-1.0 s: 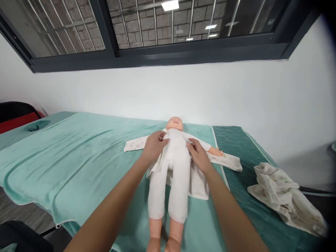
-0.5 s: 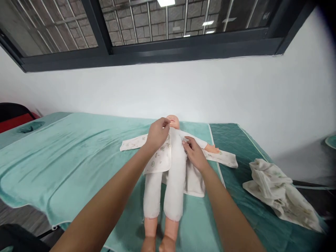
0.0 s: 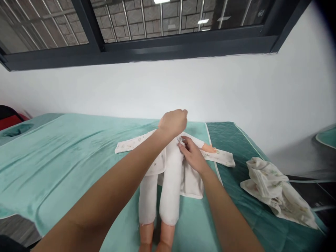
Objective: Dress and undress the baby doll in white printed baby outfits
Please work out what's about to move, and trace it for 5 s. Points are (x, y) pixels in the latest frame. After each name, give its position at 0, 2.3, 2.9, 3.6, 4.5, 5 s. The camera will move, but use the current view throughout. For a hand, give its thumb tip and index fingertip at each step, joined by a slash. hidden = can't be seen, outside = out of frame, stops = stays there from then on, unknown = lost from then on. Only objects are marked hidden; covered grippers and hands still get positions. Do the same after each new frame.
white printed baby shirt: (162, 158) (184, 154) (168, 153) (168, 151) (163, 152) (165, 149)
baby doll: (171, 158) (171, 158) (171, 158) (171, 158) (171, 158) (164, 160)
left hand: (182, 118)/(184, 120) (187, 141)/(190, 137) (183, 136)/(185, 131) (166, 124)/(169, 125) (130, 175)/(134, 171) (146, 179)/(149, 176)
right hand: (180, 144)/(181, 137) (208, 136)/(203, 128) (179, 153)/(180, 132) (185, 152)/(178, 143) (191, 162)/(193, 157) (185, 174)/(189, 167)

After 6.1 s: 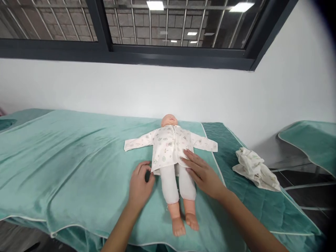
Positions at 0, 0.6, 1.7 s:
left hand: (151, 173)/(152, 173) (160, 141)/(162, 141) (133, 137)/(128, 136)
right hand: (189, 172)/(181, 161) (192, 146)/(189, 145) (217, 142)/(219, 142)

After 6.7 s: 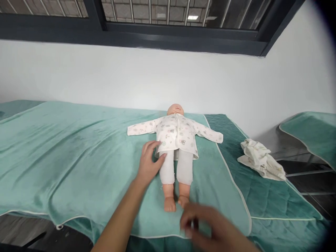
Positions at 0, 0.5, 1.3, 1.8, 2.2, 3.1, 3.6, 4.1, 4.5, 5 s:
white printed baby shirt: (176, 134) (174, 128) (198, 138) stops
white printed baby pants: (260, 160) (260, 160) (260, 160) (260, 160) (249, 161) hidden hidden (179, 209) (178, 190) (196, 213)
left hand: (164, 153)/(162, 143) (169, 141)/(170, 139) (158, 154)/(158, 156) (156, 153)/(155, 157) (163, 160)/(163, 164) unknown
right hand: (186, 207)/(180, 207) (189, 137)/(190, 139) (202, 164)/(197, 159) (233, 156)/(234, 144) (245, 154)/(248, 149) unknown

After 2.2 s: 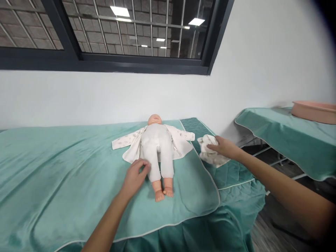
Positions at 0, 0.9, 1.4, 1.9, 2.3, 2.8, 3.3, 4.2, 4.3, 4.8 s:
white printed baby pants: (212, 150) (112, 250) outside (154, 181) (154, 174) (163, 180) (163, 186) (157, 170) (156, 171) (158, 186)
left hand: (147, 163)/(148, 167) (105, 141)/(113, 106) (184, 225)/(180, 196) (153, 143)/(159, 144) (143, 139)/(143, 140) (162, 172)/(162, 164) (164, 177)/(169, 159) (145, 139)/(156, 137) (150, 143)/(158, 139) (165, 162)/(165, 159)
right hand: (207, 146)/(210, 142) (153, 201)/(132, 163) (190, 121)/(194, 129) (167, 137)/(161, 142) (161, 141)/(161, 150) (176, 125)/(164, 138) (173, 130)/(163, 141) (163, 136)/(150, 140) (164, 138)/(156, 138) (169, 172)/(161, 163)

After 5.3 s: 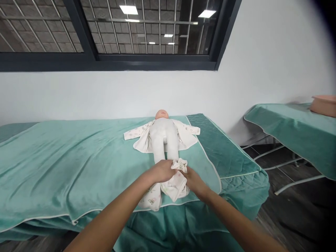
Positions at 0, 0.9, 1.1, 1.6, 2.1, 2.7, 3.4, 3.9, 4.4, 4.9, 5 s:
white printed baby pants: (169, 184) (167, 164) (167, 160) (169, 158) (167, 158) (164, 155) (167, 154) (166, 154) (169, 151) stops
left hand: (179, 171)/(180, 169) (172, 154)/(171, 152) (172, 148)/(170, 147) (168, 143)/(168, 140) (167, 144)/(165, 143) (165, 143)/(163, 141) (167, 144)/(163, 139) (158, 139)/(158, 138) (162, 140)/(162, 138) (159, 139)/(159, 138) (159, 139)/(160, 138)
right hand: (177, 170)/(174, 165) (181, 149)/(179, 146) (181, 146)/(178, 144) (183, 147)/(180, 143) (183, 142)/(182, 136) (166, 140)/(168, 141) (165, 132)/(166, 136) (164, 140)/(160, 139) (164, 139)/(163, 139) (167, 141)/(162, 138) (166, 141)/(164, 139)

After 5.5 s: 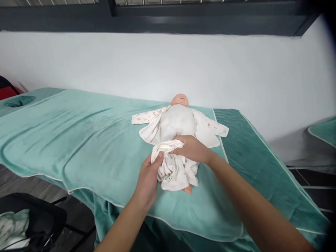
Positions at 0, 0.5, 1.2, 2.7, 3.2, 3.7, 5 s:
white printed baby pants: (174, 167) (176, 186) (177, 189) (176, 159) (174, 161) (175, 156) (174, 151)
left hand: (164, 153)/(167, 148) (167, 183)/(168, 175) (166, 188)/(164, 176) (154, 131)/(160, 136) (161, 143)/(163, 140) (157, 131)/(155, 135) (160, 120)/(161, 119)
right hand: (170, 151)/(173, 150) (172, 168)/(178, 161) (172, 174)/(175, 164) (190, 137)/(188, 144) (191, 144)/(195, 148) (191, 130)/(194, 132) (188, 119)/(191, 122)

